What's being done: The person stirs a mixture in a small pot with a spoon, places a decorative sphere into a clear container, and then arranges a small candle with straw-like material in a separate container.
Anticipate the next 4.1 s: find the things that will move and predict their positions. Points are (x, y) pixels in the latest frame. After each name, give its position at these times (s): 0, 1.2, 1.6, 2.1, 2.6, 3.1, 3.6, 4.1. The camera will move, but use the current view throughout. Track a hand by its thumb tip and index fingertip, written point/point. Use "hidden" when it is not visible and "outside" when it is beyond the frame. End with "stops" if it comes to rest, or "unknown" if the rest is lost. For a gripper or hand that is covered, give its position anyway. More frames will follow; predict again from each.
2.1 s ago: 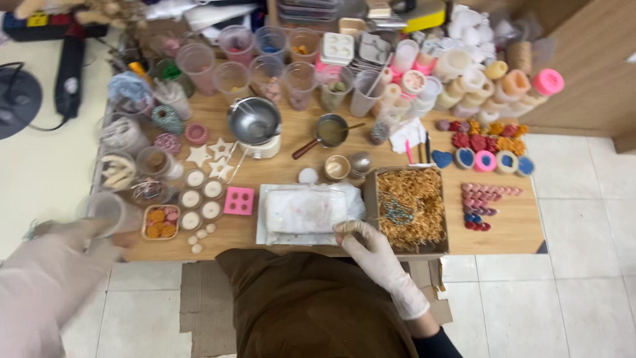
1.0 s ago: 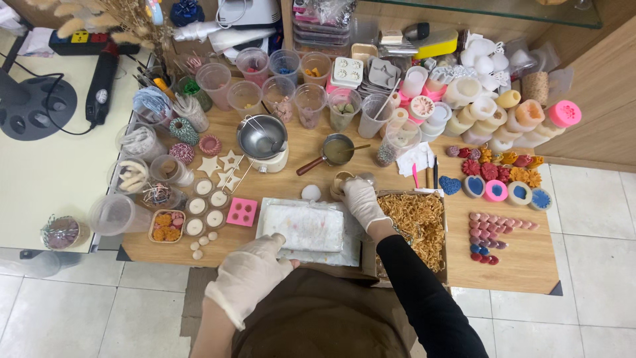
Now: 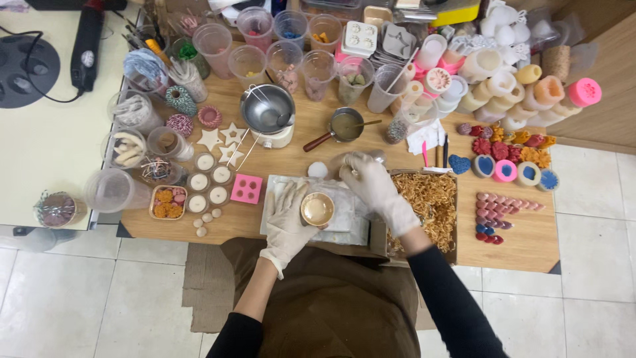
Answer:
small round tan cup: (317, 209) (315, 210) (316, 212) (318, 209) (318, 206) (326, 210) (333, 208) (333, 208)
white round disc: (318, 171) (316, 204) (316, 212) (316, 209) (323, 209) (330, 208) stops
green and white twine bundle: (409, 217) (409, 217) (409, 217) (409, 217) (409, 217) (409, 217) (422, 211) (499, 211)
left hand: (325, 228)/(304, 185) (326, 226)/(306, 185) (329, 226)/(308, 186) (327, 226)/(314, 190) (323, 223)/(315, 188) (333, 236)/(309, 184) (321, 246)/(274, 182) (359, 252)/(313, 188)
right hand: (339, 178)/(335, 172) (326, 202)/(327, 194) (323, 208)/(320, 202) (329, 223)/(324, 215) (324, 219)/(317, 206) (462, 208)/(459, 195) (425, 218)/(428, 211) (509, 217)/(509, 213)

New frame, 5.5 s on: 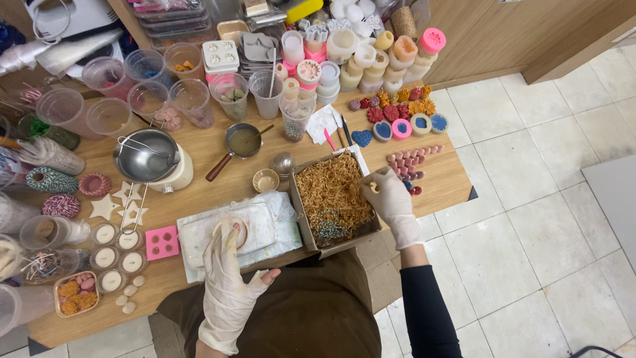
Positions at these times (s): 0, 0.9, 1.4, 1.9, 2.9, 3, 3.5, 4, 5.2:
large clump of shredded paper: (364, 186) (365, 156) (365, 144) (404, 102) (391, 110) (366, 122) (253, 168) (203, 211) (221, 234)
left hand: (280, 271)/(235, 226) (331, 223)/(301, 172) (326, 187)/(335, 176) (325, 192)/(330, 191) (321, 185)/(329, 155) (308, 205)/(327, 171) (155, 272)/(151, 245) (161, 264)/(149, 242) (212, 241)/(212, 230)
right hand: (364, 189)/(363, 183) (381, 147)/(380, 141) (379, 141)/(379, 137) (426, 98)/(427, 94) (408, 108)/(408, 102) (384, 120)/(386, 112) (270, 163)/(270, 150) (220, 203)/(217, 196) (233, 229)/(226, 223)

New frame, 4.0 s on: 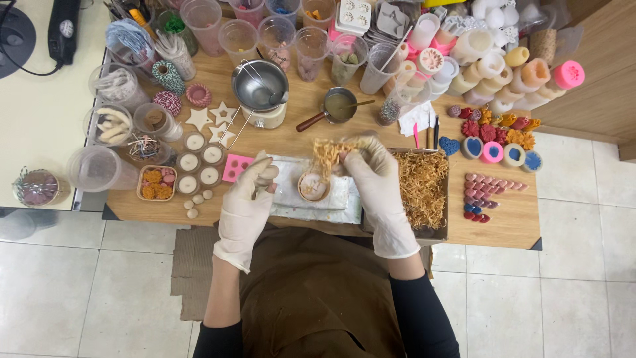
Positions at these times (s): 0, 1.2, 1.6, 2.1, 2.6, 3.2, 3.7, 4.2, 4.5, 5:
large clump of shredded paper: (329, 154) (320, 182) (318, 183) (321, 187) (319, 186) (320, 188) stops
left hand: (268, 187)/(268, 163) (307, 185)/(310, 175) (288, 190)/(299, 178) (309, 187)/(313, 171) (314, 196)/(313, 186) (314, 192)/(303, 163) (312, 189)/(314, 169) (314, 192)/(314, 175) (311, 186)/(308, 172) (309, 189)/(310, 180)
right hand: (348, 153)/(347, 146) (336, 183)/(332, 174) (336, 186)/(332, 178) (329, 186)/(327, 173) (323, 196)/(321, 182) (335, 196)/(335, 189) (327, 190)/(329, 179) (327, 190)/(326, 180) (329, 190)/(324, 181) (325, 191)/(320, 187)

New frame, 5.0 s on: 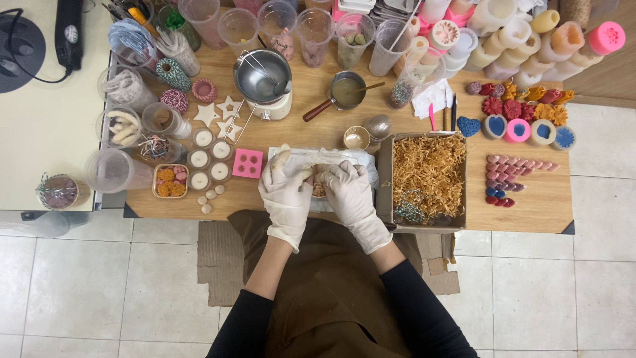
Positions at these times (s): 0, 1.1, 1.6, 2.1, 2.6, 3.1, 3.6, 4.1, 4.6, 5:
left hand: (308, 183)/(308, 174) (305, 184)/(305, 176) (308, 188)/(314, 180) (301, 185)/(299, 173) (306, 184)/(310, 173) (302, 188)/(300, 181) (312, 188)/(307, 180) stops
right hand: (325, 183)/(319, 180) (325, 182)/(327, 175) (324, 188)/(328, 186) (326, 184)/(326, 177) (316, 186)/(316, 179) (336, 180)/(333, 171) (324, 189)/(325, 186) (328, 188)/(325, 174) stops

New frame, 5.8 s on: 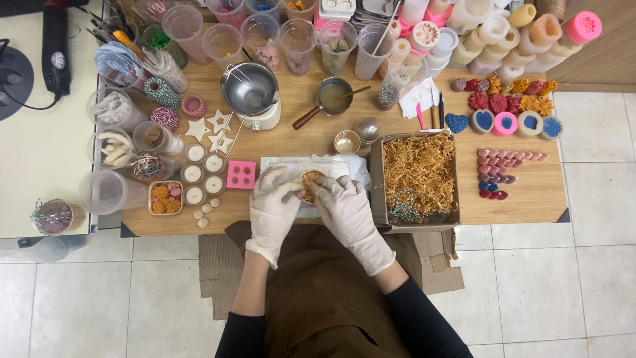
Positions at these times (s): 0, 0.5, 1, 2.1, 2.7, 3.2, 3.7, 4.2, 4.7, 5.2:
left hand: (302, 194)/(299, 186) (301, 191)/(287, 177) (300, 192)/(298, 175) (301, 170)/(296, 165) (306, 190)/(305, 172) (303, 189)/(302, 171) (302, 190)/(303, 171) (294, 195)/(292, 182) (279, 184)/(281, 172) (303, 187)/(302, 172)
right hand: (319, 200)/(313, 183) (318, 197)/(315, 178) (315, 195)/(307, 173) (318, 200)/(312, 181) (323, 186)/(318, 168) (320, 184)/(316, 173) (318, 184)/(315, 174) (311, 183)/(303, 173) (317, 186)/(309, 171) (332, 185)/(325, 169)

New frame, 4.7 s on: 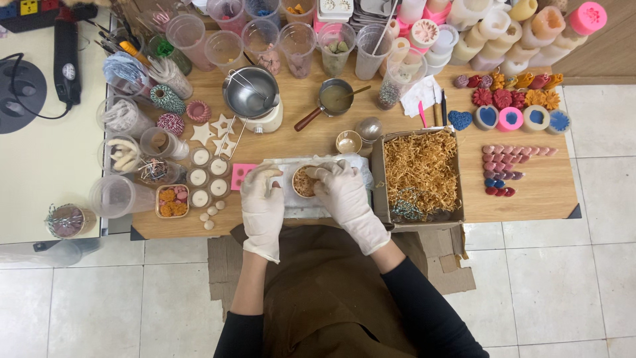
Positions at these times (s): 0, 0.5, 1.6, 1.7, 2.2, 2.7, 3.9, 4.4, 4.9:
small tuft of shredded paper: hidden hidden hidden hidden hidden (427, 166) (511, 99) (394, 142) (319, 164)
left hand: (280, 186)/(282, 173) (304, 187)/(302, 173) (370, 204)/(377, 192) (372, 205)/(379, 192) (380, 212)/(387, 199) (389, 218)/(397, 203) (421, 181)/(432, 162) (377, 240)/(384, 224) (288, 208)/(284, 182)
right hand: (318, 186)/(309, 172) (332, 185)/(325, 169) (416, 166)/(420, 165) (436, 153)/(437, 153) (425, 151)/(427, 147) (429, 172)/(421, 152) (534, 103)/(535, 90) (411, 137)/(410, 124) (324, 165)/(319, 156)

